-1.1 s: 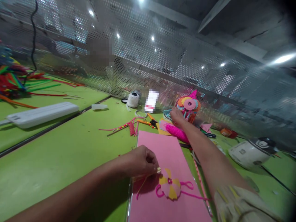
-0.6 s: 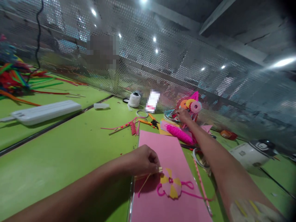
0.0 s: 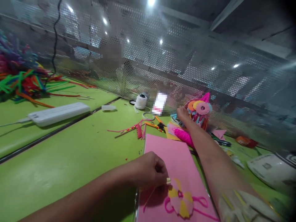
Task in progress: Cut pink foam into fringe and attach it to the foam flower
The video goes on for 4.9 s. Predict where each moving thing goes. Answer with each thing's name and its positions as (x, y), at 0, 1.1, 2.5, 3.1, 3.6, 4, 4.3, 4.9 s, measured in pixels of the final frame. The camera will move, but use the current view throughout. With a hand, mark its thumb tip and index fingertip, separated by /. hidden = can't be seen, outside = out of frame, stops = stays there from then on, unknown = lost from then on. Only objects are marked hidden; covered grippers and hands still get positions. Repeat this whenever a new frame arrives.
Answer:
pink and yellow foam flower with yarn and tassel: (180, 197) (180, 197) (185, 200) (185, 202) (182, 200) (180, 200) (179, 197) (180, 196)
light blue foam strip: hidden hidden hidden (199, 159) (180, 190) stops
right hand: (175, 113)/(177, 110) (178, 113)/(180, 111) (205, 159)/(211, 169) (207, 168)/(203, 169) (187, 202)/(189, 213) (189, 206)/(192, 218) (188, 206)/(191, 217) (186, 204)/(190, 217)

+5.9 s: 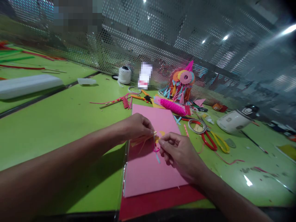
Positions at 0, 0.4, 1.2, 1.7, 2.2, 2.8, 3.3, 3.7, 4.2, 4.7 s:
pink and yellow foam flower with yarn and tassel: (159, 140) (159, 140) (158, 140) (158, 141) (158, 141) (158, 141) (160, 142) (160, 142) (164, 145) (161, 148)
light blue foam strip: (157, 154) (154, 137) (161, 147) (162, 146) (162, 146) (162, 147) (158, 148) (159, 152) (161, 146) (158, 128)
left hand: (153, 134)/(153, 135) (153, 134)/(153, 136) (153, 134)/(153, 136) (152, 135)/(153, 137) (152, 135)/(153, 137) (152, 136)/(153, 136) (151, 138)/(152, 138) (152, 143)/(154, 142) (155, 143)/(156, 144) (157, 141)/(155, 141)
right hand: (160, 142)/(159, 147) (155, 143)/(156, 144) (156, 137)/(161, 147) (158, 139)/(164, 146) (159, 139)/(163, 145) (156, 139)/(160, 146) (163, 136)/(160, 138) (157, 144)/(150, 141) (160, 143)/(156, 145) (159, 138)/(159, 142)

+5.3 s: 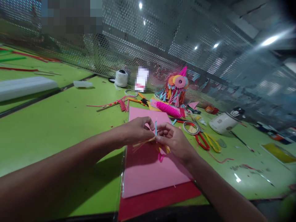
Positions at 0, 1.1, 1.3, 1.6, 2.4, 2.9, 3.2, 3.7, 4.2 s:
pink and yellow foam flower with yarn and tassel: (164, 148) (162, 148) (161, 146) (162, 145) (161, 141) (161, 145) (160, 148) (162, 148) (167, 150)
light blue foam strip: (156, 129) hidden hidden (156, 130) (154, 144) (157, 141) (159, 135) (159, 132) hidden
left hand: (157, 137)/(154, 132) (155, 133)/(159, 135) (152, 132)/(157, 133) (153, 132)/(156, 134) (152, 138)/(152, 140) (154, 140)/(156, 142) (155, 141)/(155, 142) (153, 138)/(155, 134) (158, 138)/(162, 141)
right hand: (155, 138)/(157, 130) (160, 134)/(161, 124) (159, 132)/(159, 128) (161, 133)/(158, 126) (157, 140)/(152, 129) (159, 140)/(154, 139) (157, 136)/(157, 139) (156, 134)/(159, 135) (160, 137)/(162, 136)

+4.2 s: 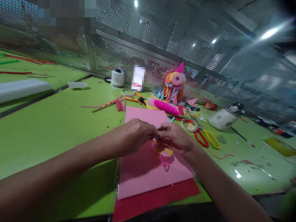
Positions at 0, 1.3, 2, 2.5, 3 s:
pink and yellow foam flower with yarn and tassel: (163, 149) (154, 144) (155, 151) (159, 151) (156, 155)
light blue foam strip: hidden (147, 148) (152, 132) hidden hidden
left hand: (154, 137)/(158, 140) (145, 135)/(147, 137) (149, 140)/(149, 138) (150, 138)/(151, 137) (150, 138)/(153, 141)
right hand: (156, 135)/(158, 134) (153, 141)/(145, 137) (152, 135)/(153, 139) (153, 135)/(156, 136) (153, 136)/(156, 139)

